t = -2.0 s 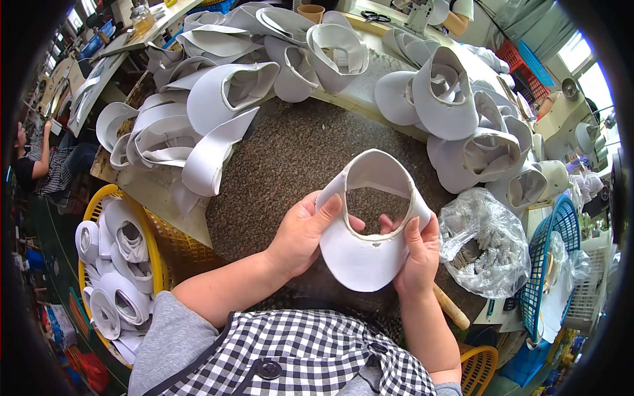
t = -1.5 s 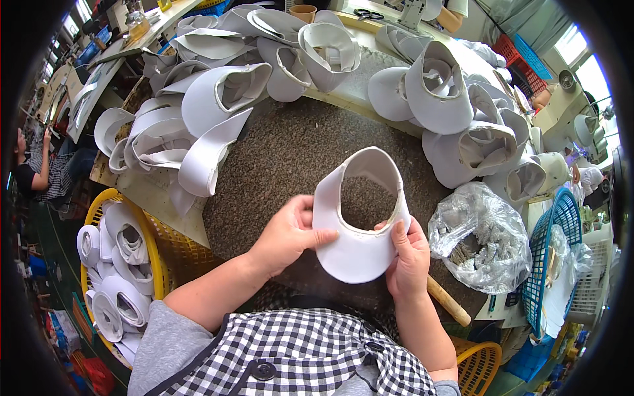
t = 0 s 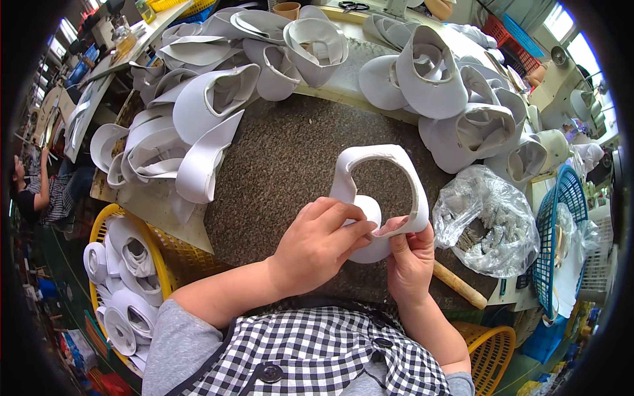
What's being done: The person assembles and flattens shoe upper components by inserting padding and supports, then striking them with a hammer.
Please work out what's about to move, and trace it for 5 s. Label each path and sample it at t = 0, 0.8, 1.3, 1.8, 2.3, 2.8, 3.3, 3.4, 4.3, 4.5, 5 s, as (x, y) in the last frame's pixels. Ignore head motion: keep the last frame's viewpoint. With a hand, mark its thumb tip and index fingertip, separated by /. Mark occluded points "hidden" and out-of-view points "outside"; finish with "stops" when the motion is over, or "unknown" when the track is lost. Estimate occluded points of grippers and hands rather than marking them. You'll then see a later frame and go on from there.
white shoe upper: (379, 206) (363, 233) (366, 234) (356, 244) (367, 233) (372, 237) (366, 231) (361, 232) (412, 210) (426, 208) (431, 209)
left hand: (362, 244)/(372, 226) (368, 240)/(373, 235) (367, 244)/(363, 232) (364, 237)/(369, 233) (336, 310)/(315, 298) (376, 233)/(377, 227) (318, 222)/(328, 220) (330, 232)/(341, 227) (326, 231)/(337, 205) (360, 144)/(342, 101) (361, 312)/(376, 302)
right hand: (396, 234)/(401, 216) (377, 247)/(381, 219) (385, 241)/(382, 222) (385, 242)/(375, 229) (402, 234)/(395, 221) (387, 248)/(386, 229) (383, 251)/(386, 237) (376, 254)/(382, 240) (449, 221)/(440, 206) (461, 224)/(450, 208) (466, 223)/(453, 213)

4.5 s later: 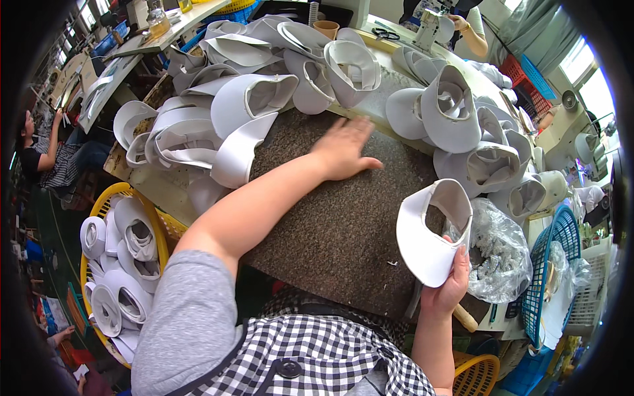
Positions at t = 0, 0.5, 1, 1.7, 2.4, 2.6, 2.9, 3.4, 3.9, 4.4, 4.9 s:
white shoe upper: (433, 232) (437, 233) (398, 276) (388, 259) (504, 206) (490, 91) (468, 96) (471, 100) stops
small metal prong clip: hidden hidden hidden hidden hidden hidden hidden hidden (467, 260) (425, 263) (425, 272)
left hand: (380, 167)/(369, 125) (363, 322)/(377, 314) (377, 266)/(385, 260) (364, 261)/(370, 247) (471, 186)/(479, 163) (468, 87)/(456, 71) (451, 89)/(435, 81) (451, 172)/(441, 155) (462, 265)/(464, 253) (421, 282)/(440, 259) (415, 293)/(434, 270)
right hand: (463, 249)/(454, 234) (467, 249)/(456, 239) (423, 277)/(438, 264) (412, 287)/(415, 290) (481, 262)/(484, 244) (496, 278)/(499, 267) (492, 282)/(494, 278) (463, 271)/(465, 268) (464, 264)/(468, 260) (431, 265)/(426, 260) (423, 273)/(410, 269)

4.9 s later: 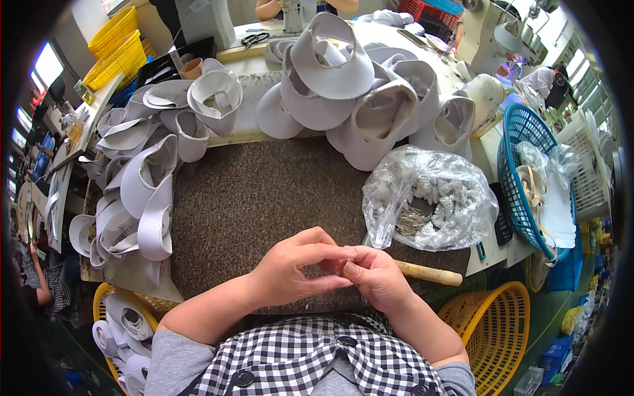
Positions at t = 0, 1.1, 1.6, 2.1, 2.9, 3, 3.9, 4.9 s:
silver rhinestone ornament: hidden hidden hidden (386, 198) (371, 237) (370, 237) (369, 236) (361, 244)
small metal prong clip: (347, 260) (345, 271) (417, 233) (406, 235) (379, 245) (378, 246) (374, 241) (369, 249)
left hand: (344, 285)/(352, 256) (337, 278)/(347, 270) (388, 233)/(391, 227) (383, 208)/(383, 196) (369, 237)/(371, 225) (369, 239)/(371, 226) (364, 242)/(365, 230) (361, 245)/(358, 240)
right hand: (346, 262)/(334, 261) (352, 275)/(343, 274) (420, 233)/(422, 232) (410, 237)/(412, 235) (384, 250)/(384, 249) (382, 251)/(382, 251) (376, 245)/(373, 246) (367, 251)/(373, 246)

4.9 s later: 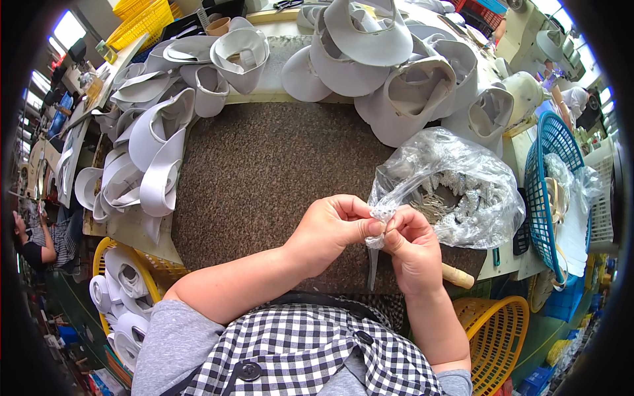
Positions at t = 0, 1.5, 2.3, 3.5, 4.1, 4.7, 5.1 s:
white shoe upper: (161, 176) (161, 176) (161, 176) (161, 176) (161, 176) (161, 176) (282, 210)
silver rhinestone ornament: (378, 224) (359, 213) (357, 213) (321, 214) (298, 213) (298, 222) (364, 190)
small metal prong clip: (385, 231) (362, 219) hidden hidden hidden hidden hidden
left hand: (378, 225)/(375, 219) (356, 216)/(357, 210) (351, 201)/(357, 209) (305, 218)/(303, 215) (283, 221)/(281, 208) (204, 197)/(184, 181) (243, 227)/(259, 211)
right hand: (384, 233)/(391, 229) (360, 224)/(367, 220) (370, 217)/(361, 214) (335, 211)/(322, 205) (306, 215)/(297, 207) (301, 219)/(293, 219) (368, 192)/(359, 180)

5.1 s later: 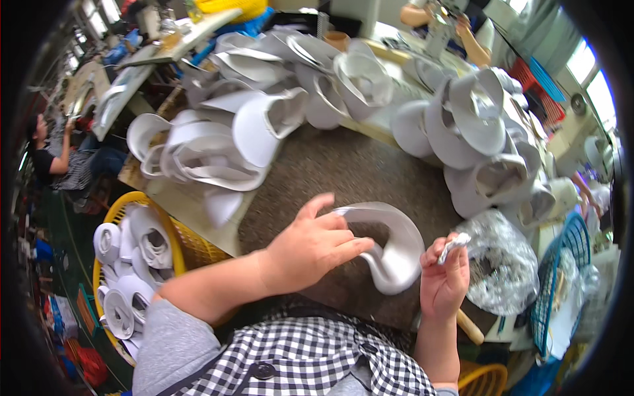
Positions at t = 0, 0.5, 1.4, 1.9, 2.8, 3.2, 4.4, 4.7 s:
white shoe upper: (381, 243) (385, 244) (397, 246) (412, 249) (399, 263) (403, 264) (412, 260) (413, 257)
silver rhinestone ornament: (453, 247) (419, 270) (437, 274) (362, 296) (412, 278) stops
left hand: (340, 247)/(363, 237) (355, 252)/(359, 228) (380, 266)/(390, 253) (392, 258)/(391, 254) (383, 273)/(388, 272) (389, 277)/(395, 276) (391, 287)/(395, 273) (391, 288)/(395, 276)
right hand: (457, 250)/(450, 238) (418, 274)/(422, 265) (443, 276)/(430, 264) (368, 304)/(366, 291) (409, 280)/(414, 271) (413, 282)/(420, 274) (408, 282)/(416, 275) (404, 280)/(414, 274)

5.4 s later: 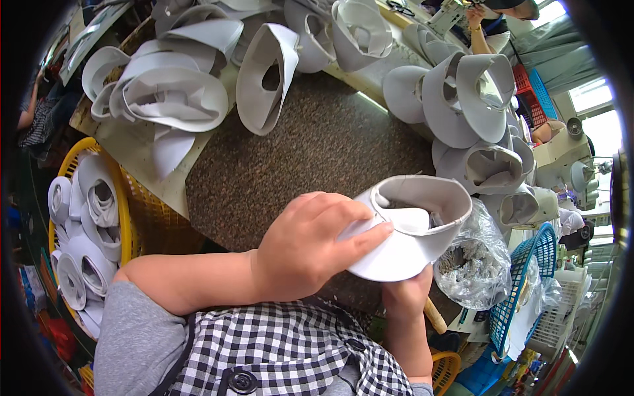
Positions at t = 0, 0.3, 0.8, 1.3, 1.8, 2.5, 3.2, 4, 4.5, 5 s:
white shoe upper: (406, 228) (386, 222) (380, 223) (377, 215) (376, 216) (377, 218) (356, 211) stops
hammer with wooden handle: (432, 313) (432, 313) (432, 313) (432, 313) (432, 313) (432, 313) (432, 313) (388, 270) (395, 272) (415, 299)
left hand: (346, 253)/(384, 231) (331, 270)/(353, 242) (348, 236)/(347, 212) (348, 220)/(345, 202) (353, 236)/(358, 222) (356, 242)/(353, 218) (340, 242)/(332, 194) (327, 240)/(338, 227) (328, 241)/(324, 238) (346, 249)/(357, 232)
right hand: (394, 263)/(399, 225) (389, 236)/(382, 214) (367, 249)/(373, 228) (363, 242)/(371, 223) (358, 247)/(366, 225) (364, 244)/(364, 227) (394, 272)/(417, 245) (380, 279)/(385, 268) (379, 279)/(381, 267) (405, 299)/(417, 291)

